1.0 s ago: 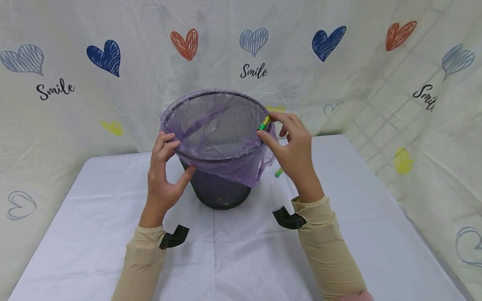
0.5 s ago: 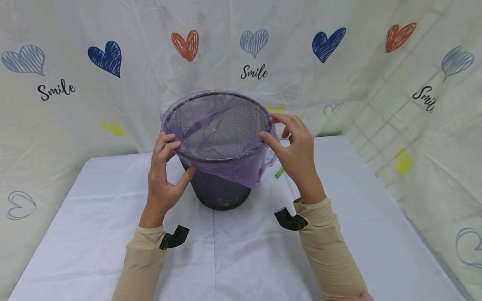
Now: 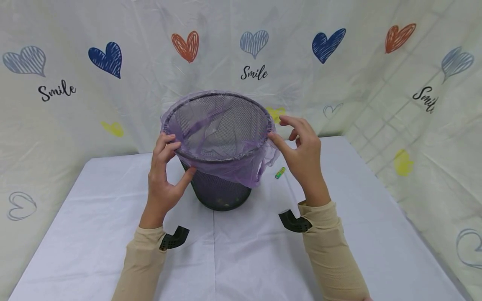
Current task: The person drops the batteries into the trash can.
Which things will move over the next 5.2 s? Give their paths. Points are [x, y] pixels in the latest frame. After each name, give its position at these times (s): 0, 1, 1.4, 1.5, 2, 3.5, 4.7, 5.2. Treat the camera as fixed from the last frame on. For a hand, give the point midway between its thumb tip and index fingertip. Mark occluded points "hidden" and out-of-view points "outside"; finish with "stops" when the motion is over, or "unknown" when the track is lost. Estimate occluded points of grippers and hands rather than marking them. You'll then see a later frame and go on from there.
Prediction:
right hand: [281, 126] [294, 134] [296, 137] [296, 138] [293, 140] [289, 153] [286, 169] [286, 172]

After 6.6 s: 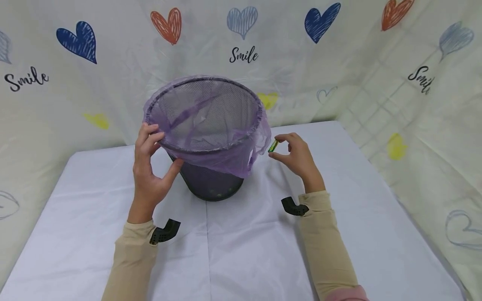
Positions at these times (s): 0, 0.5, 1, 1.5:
green and yellow battery: [273, 145] [277, 138] [280, 133] hidden
right hand: [279, 147] [283, 141] [285, 135] unknown

